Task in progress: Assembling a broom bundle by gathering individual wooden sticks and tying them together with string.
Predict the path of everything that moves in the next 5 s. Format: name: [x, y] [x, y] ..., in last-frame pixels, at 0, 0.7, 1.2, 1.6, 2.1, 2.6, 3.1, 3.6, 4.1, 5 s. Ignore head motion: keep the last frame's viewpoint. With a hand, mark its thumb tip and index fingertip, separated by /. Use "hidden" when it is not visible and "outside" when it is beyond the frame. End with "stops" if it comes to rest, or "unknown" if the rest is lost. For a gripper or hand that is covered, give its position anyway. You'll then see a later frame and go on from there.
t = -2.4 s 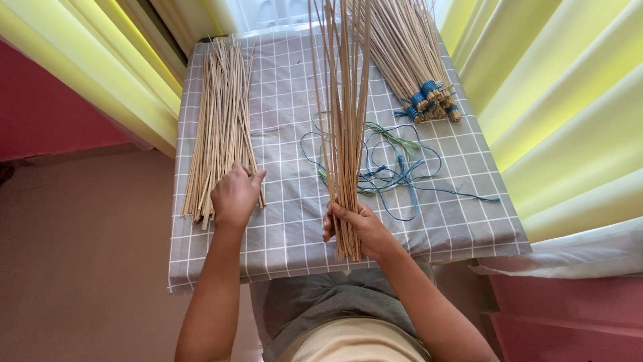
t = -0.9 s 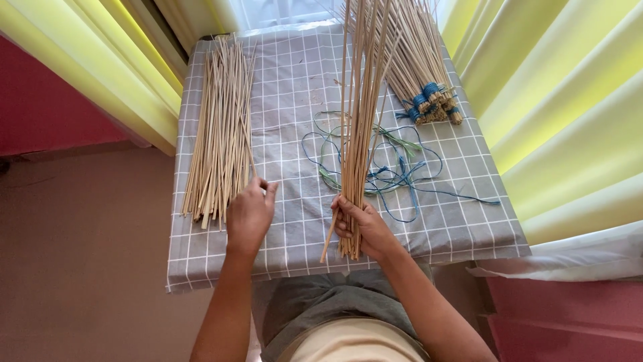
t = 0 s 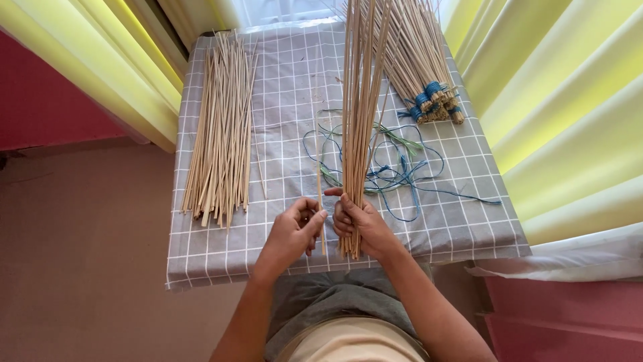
single thin wooden stick: [254, 136] [253, 133] [339, 114] hidden hidden hidden hidden hidden hidden hidden
single thin wooden stick: hidden hidden hidden hidden hidden hidden [257, 143] [255, 142] [255, 142] [273, 143]
left hand: [323, 213]/[322, 214] [268, 178]/[254, 187] [294, 192]/[295, 196] [333, 217]/[331, 223] [240, 174]/[228, 179] [247, 172]/[243, 175] [280, 167]/[277, 169] [326, 184]/[325, 182] [261, 183]/[250, 189] [275, 171]/[274, 172]
right hand: [344, 194]/[328, 194] [339, 195]/[333, 205] [345, 193]/[333, 195] [342, 197]/[333, 201] [341, 195]/[334, 208] [341, 196]/[335, 210] [344, 193]/[335, 199] [336, 198]/[334, 206] [339, 198]/[332, 200] [344, 195]/[334, 198]

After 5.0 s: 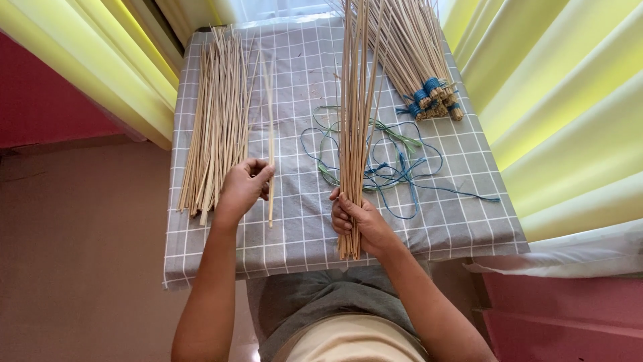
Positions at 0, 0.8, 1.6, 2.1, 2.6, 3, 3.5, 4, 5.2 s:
gathered bundle of thin wooden sticks: [355, 126] [346, 126] [359, 123] [362, 126] [368, 124] stops
single thin wooden stick: [270, 141] [326, 126] hidden hidden hidden hidden hidden hidden hidden
single thin wooden stick: hidden hidden hidden hidden hidden hidden [248, 163] [324, 176] [339, 166]
left hand: [273, 169]/[271, 170] [336, 184]/[331, 182] [242, 162]/[239, 169] [334, 204]/[328, 209] [247, 176]/[226, 177] [242, 176]/[235, 184] [256, 190]/[253, 189] [328, 220]/[325, 215] [338, 223]/[334, 216]
right hand: [343, 192]/[332, 196] [332, 202]/[336, 207] [339, 196]/[329, 195] [341, 193]/[333, 196] [339, 195]/[334, 202] stops

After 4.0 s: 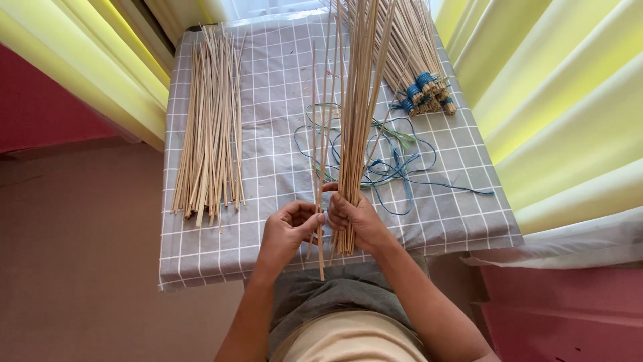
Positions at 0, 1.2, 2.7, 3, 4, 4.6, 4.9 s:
single thin wooden stick: [316, 171] [331, 161] hidden hidden hidden hidden hidden
left hand: [322, 216]/[319, 211] [332, 218]/[328, 211] [308, 203]/[308, 209] [241, 167]/[237, 169] [236, 162]/[228, 162] [235, 156]/[224, 156] [232, 154]/[222, 154]

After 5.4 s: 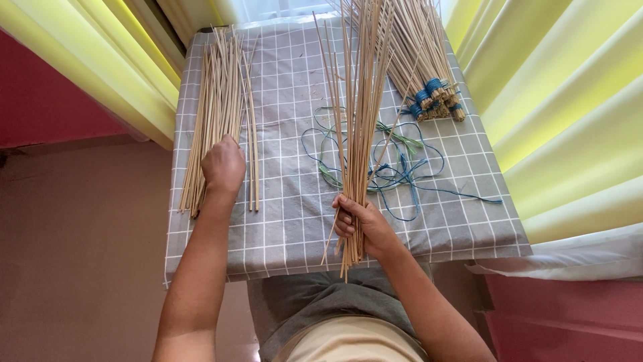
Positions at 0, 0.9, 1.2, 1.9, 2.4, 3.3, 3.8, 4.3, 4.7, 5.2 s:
gathered bundle of thin wooden sticks: [361, 131] [361, 131] [361, 132] [358, 131] [359, 129] [359, 131] [361, 130] [364, 130] [377, 126] [340, 107]
left hand: [240, 152]/[234, 153] [236, 145]/[227, 148] [240, 149]/[236, 151] [254, 156]/[242, 161] [253, 158]/[248, 157] [243, 157]/[233, 160] [242, 152]/[237, 159] [240, 152]/[240, 157] [226, 137]/[234, 143] [301, 141]/[324, 133]
right hand: [342, 196]/[334, 204] [342, 196]/[335, 205] [342, 195]/[335, 204] [341, 197]/[333, 205] [342, 197]/[335, 204] [342, 197]/[334, 205] [343, 197]/[334, 206] [342, 200]/[338, 214] [345, 193]/[337, 202] [309, 168]/[307, 169]

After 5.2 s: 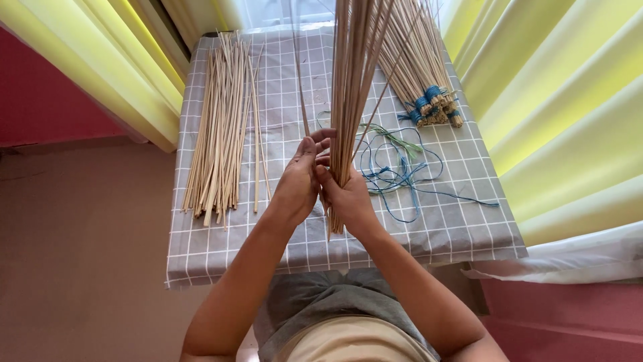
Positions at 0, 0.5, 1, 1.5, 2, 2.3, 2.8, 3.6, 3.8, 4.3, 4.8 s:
gathered bundle of thin wooden sticks: [349, 106] [332, 95] [287, 66] [284, 85] [278, 89] [282, 87] [281, 88] [278, 86] [279, 86] [285, 86] [292, 84]
left hand: [311, 138]/[333, 131] [308, 124]/[298, 97] [319, 65]/[319, 86] [313, 98]/[312, 111] [314, 121]/[308, 137] [318, 131]/[306, 141] [319, 123]/[314, 131] [313, 120]/[307, 138] [308, 120]/[304, 143] [316, 128]/[309, 145] [319, 125]/[315, 145]
right hand: [318, 164]/[316, 166] [310, 151]/[308, 159] [280, 155]/[286, 165] [280, 167]/[286, 172] [294, 186]/[307, 166] [302, 182]/[306, 175] [296, 177]/[310, 178] [294, 182]/[302, 179] [299, 185]/[299, 168] [307, 183]/[305, 177] [308, 178]/[304, 178]

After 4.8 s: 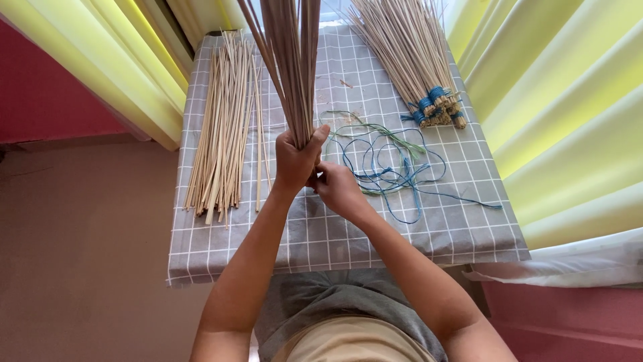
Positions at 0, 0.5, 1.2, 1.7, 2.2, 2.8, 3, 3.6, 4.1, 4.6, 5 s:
gathered bundle of thin wooden sticks: [296, 85] [297, 88] [231, 91] [236, 98] [227, 128] [202, 186] [198, 202] [218, 225] [217, 224] [221, 225] [233, 231]
left hand: [323, 127]/[319, 146] [324, 134]/[319, 151] [303, 131]/[302, 148] [295, 136]/[306, 152] [349, 200]/[368, 194] [327, 221]/[324, 225] [318, 213]/[318, 226] [323, 211]/[319, 216] [330, 219]/[326, 219] [336, 224]/[326, 224] [335, 219]/[331, 222]
right hand: [311, 180]/[307, 179] [312, 181]/[311, 176] [310, 193]/[317, 170] [312, 201]/[324, 212] [345, 226]/[345, 227] [328, 241]/[351, 250] [336, 226]/[352, 217] [337, 181]/[346, 199] [348, 185]/[348, 216] [350, 187]/[348, 214] [354, 184]/[347, 198]

